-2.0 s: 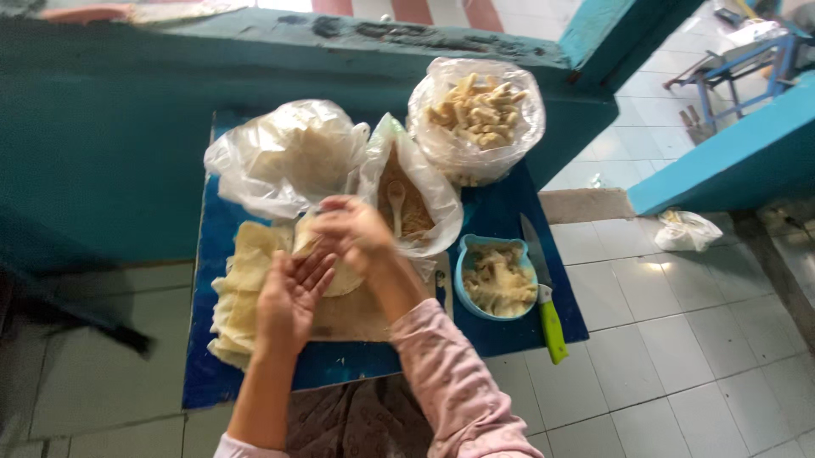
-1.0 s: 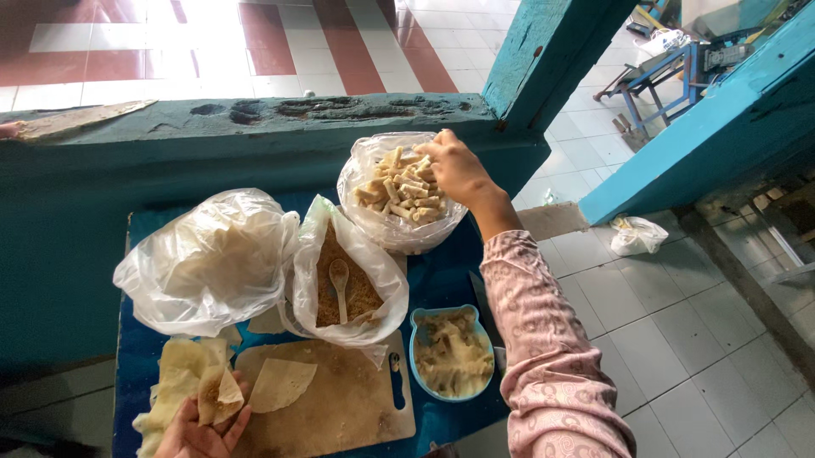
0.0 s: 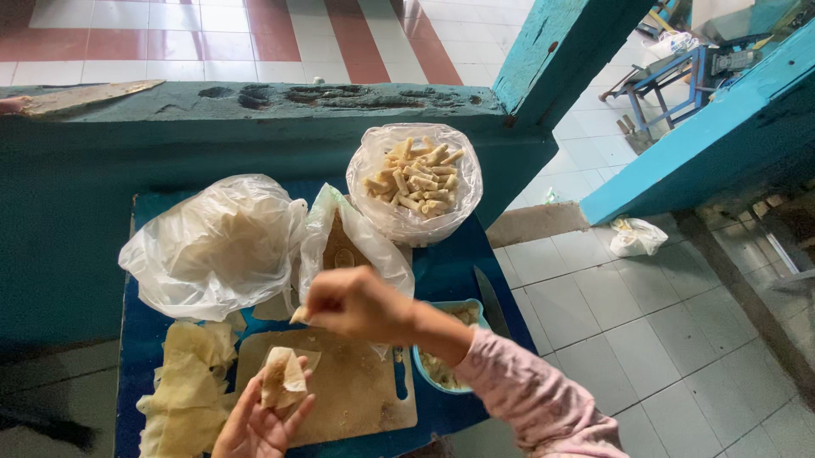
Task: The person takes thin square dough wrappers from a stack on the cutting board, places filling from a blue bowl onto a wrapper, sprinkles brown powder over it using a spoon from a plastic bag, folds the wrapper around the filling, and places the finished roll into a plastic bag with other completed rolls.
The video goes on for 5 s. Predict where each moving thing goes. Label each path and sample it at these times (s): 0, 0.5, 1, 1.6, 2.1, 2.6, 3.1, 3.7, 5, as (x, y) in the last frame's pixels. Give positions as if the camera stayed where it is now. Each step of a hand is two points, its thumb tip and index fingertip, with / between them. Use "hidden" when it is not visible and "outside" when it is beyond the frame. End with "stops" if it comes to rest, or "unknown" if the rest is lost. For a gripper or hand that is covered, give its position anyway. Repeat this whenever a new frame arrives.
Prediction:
thin pale dough wrapper: (281, 378) (257, 394) (266, 412) (294, 405) (300, 406) (299, 423) (304, 421) (306, 423) (313, 434)
left hand: (251, 385)/(280, 360) (232, 400)/(259, 375) (249, 411)/(273, 388) (270, 403)/(296, 382) (279, 401)/(305, 380) (282, 411)/(304, 392) (286, 406)/(313, 387) (287, 413)/(311, 397) (289, 435)/(320, 403)
right hand: (313, 321)/(316, 314) (381, 152)/(373, 153) (411, 151)/(402, 144) (346, 288)/(347, 278) (357, 244)/(357, 238) (410, 166)/(412, 162) (396, 164)/(394, 159) (420, 172)/(419, 168) (353, 444)/(347, 435)

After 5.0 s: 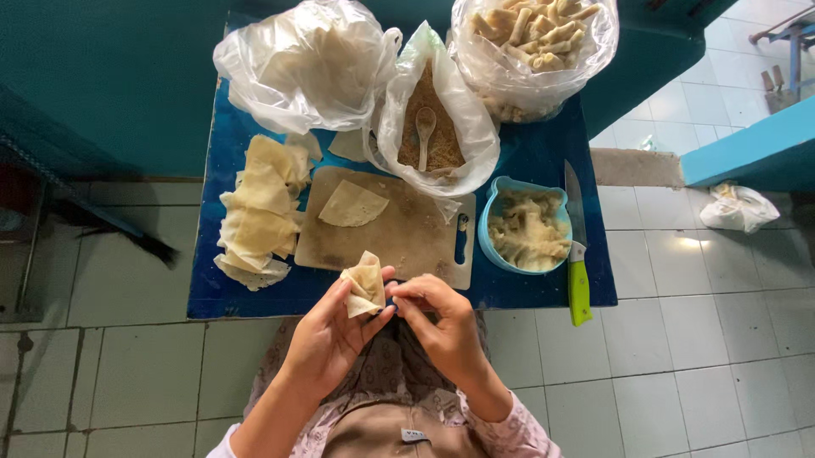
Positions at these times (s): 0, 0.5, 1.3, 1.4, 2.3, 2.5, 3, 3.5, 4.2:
thin pale dough wrapper: (364, 285) (322, 205) (416, 122) (416, 104) (429, 116) (435, 119) (431, 112) (430, 122) (436, 114)
left hand: (343, 278)/(374, 261) (301, 199)/(328, 185) (407, 111)/(420, 96) (419, 108)/(425, 72) (424, 126)/(427, 115) (410, 131)/(421, 92) (426, 105)/(428, 105) (409, 121)/(415, 71) (435, 115)/(428, 111)
right hand: (401, 302)/(396, 293) (430, 293)/(424, 286) (428, 118)/(435, 122) (418, 113)/(425, 114) (443, 101)/(444, 99) (444, 102)/(450, 99) (461, 108)/(447, 103) (438, 114)/(442, 115) (450, 101)/(453, 119)

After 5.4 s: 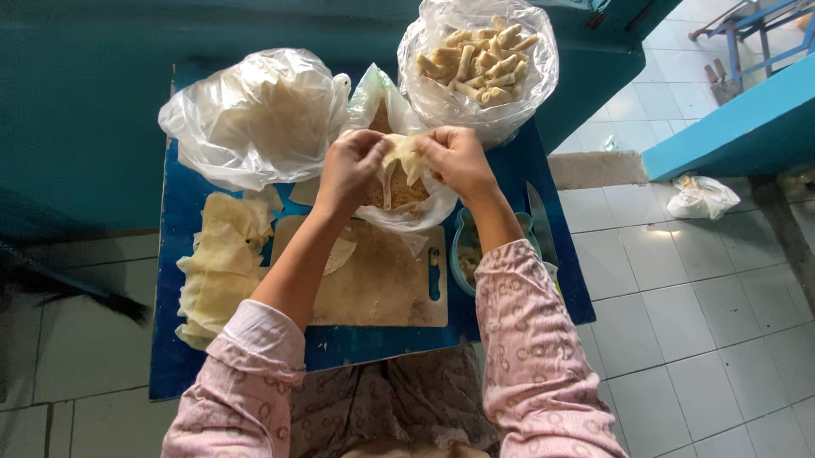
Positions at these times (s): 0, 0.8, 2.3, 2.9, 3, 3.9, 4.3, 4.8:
thin pale dough wrapper: (400, 153) (370, 131) (353, 164) (243, 258) (218, 277) (218, 277) (218, 277) (228, 277)
thin pale dough wrapper: hidden (419, 152) (408, 161) (358, 242) (341, 281) (323, 308) (308, 278) (305, 290)
left hand: (388, 140)/(388, 139) (357, 124)/(361, 118) (330, 147)/(354, 135) (253, 249)/(248, 218) (299, 280)/(292, 232) (319, 305)/(322, 298) (322, 277)/(314, 273) (259, 344)/(242, 328)
right hand: (419, 144)/(414, 146) (424, 139)/(425, 126) (421, 149)/(416, 144) (391, 227)/(382, 219) (377, 258)/(366, 252) (357, 286)/(365, 244) (348, 261)/(346, 223) (282, 267)/(274, 254)

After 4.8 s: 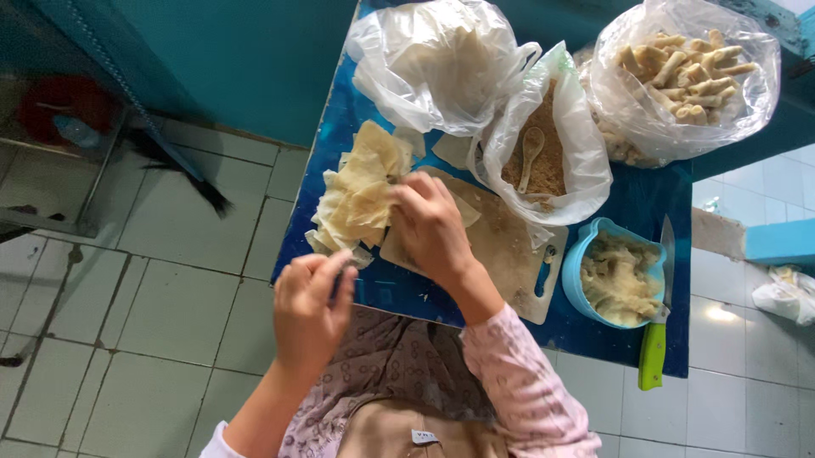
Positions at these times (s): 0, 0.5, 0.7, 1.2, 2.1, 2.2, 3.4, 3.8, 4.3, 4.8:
thin pale dough wrapper: (372, 204) (410, 195) (466, 203) (483, 246) (440, 245) stops
left hand: (352, 274)/(344, 254) (396, 190)/(398, 179) (448, 189)/(450, 173) (453, 230)/(461, 211) (376, 294)/(371, 287) (340, 350)/(333, 342) (392, 216)/(387, 192) (393, 222)/(390, 201) (403, 252)/(422, 238) (403, 254)/(424, 240)
right hand: (391, 212)/(389, 197) (430, 169)/(419, 182) (481, 185)/(467, 184) (495, 237)/(490, 209) (483, 259)/(497, 233) (553, 299)/(573, 278) (554, 295)/(575, 290) (557, 300)/(579, 296) (461, 247)/(438, 225) (491, 256)/(440, 228)

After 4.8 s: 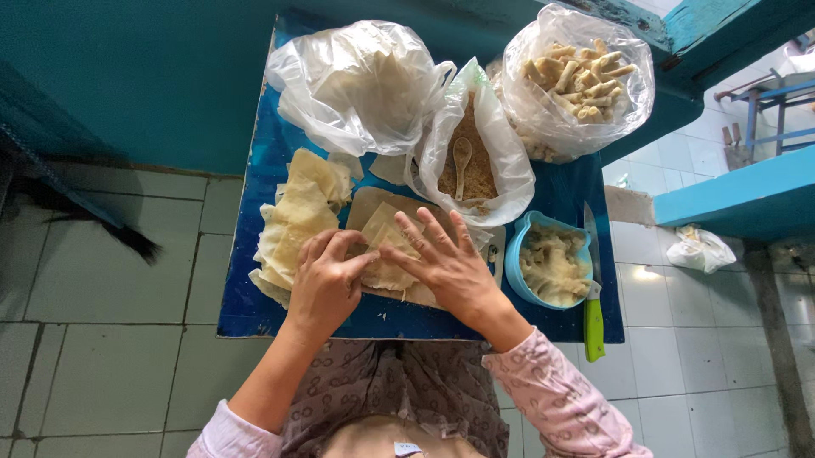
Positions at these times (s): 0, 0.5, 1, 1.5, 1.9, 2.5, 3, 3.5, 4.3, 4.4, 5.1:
small plastic spoon: (461, 162) (461, 162) (461, 162) (461, 162) (453, 152) (461, 166) (464, 189) (406, 269) (455, 173) (462, 180) (462, 180)
left hand: (355, 273)/(374, 257) (363, 251)/(368, 234) (353, 258)/(365, 239) (351, 259)/(361, 232) (361, 276)/(345, 269) (359, 267)/(355, 256) (362, 269)/(351, 235) (369, 269)/(352, 233) (381, 269)/(376, 242) (382, 272)/(379, 255) (379, 280)/(380, 253)
right hand: (440, 262)/(387, 242) (405, 259)/(378, 222) (421, 233)/(384, 198) (461, 193)/(458, 175) (452, 181)/(456, 168) (479, 167)/(475, 162) (502, 208)/(494, 196) (436, 316)/(425, 294) (478, 234)/(477, 203) (430, 251)/(435, 247) (397, 271)/(400, 256)

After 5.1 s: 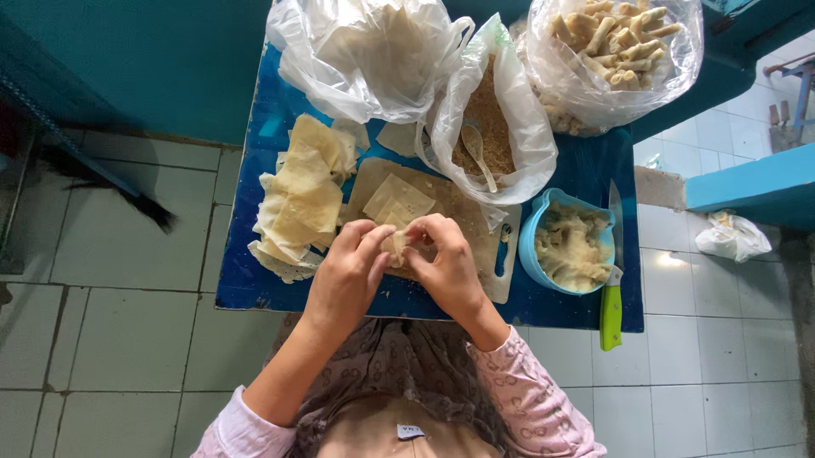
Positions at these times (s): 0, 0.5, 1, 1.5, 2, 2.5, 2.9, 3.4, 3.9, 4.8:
thin pale dough wrapper: (396, 244) (394, 245) (397, 250) (397, 241) (393, 239) (393, 234) (389, 234) (389, 227) (388, 219) hidden
left hand: (387, 256)/(388, 229) (387, 257)/(385, 228) (384, 273)/(390, 251) (388, 245)/(381, 240) (385, 247)/(378, 241) (382, 246)/(378, 239) (375, 242)/(372, 232) (356, 263)/(371, 237) (362, 262)/(374, 234) (357, 253)/(372, 230)
right hand: (406, 248)/(409, 233) (416, 255)/(406, 246) (404, 260)/(408, 254) (401, 249)/(407, 243) (397, 251)/(400, 245) (397, 247)/(398, 238) (399, 248)/(396, 235) (412, 239)/(403, 190) (406, 227)/(404, 216) (600, 105)/(610, 117)

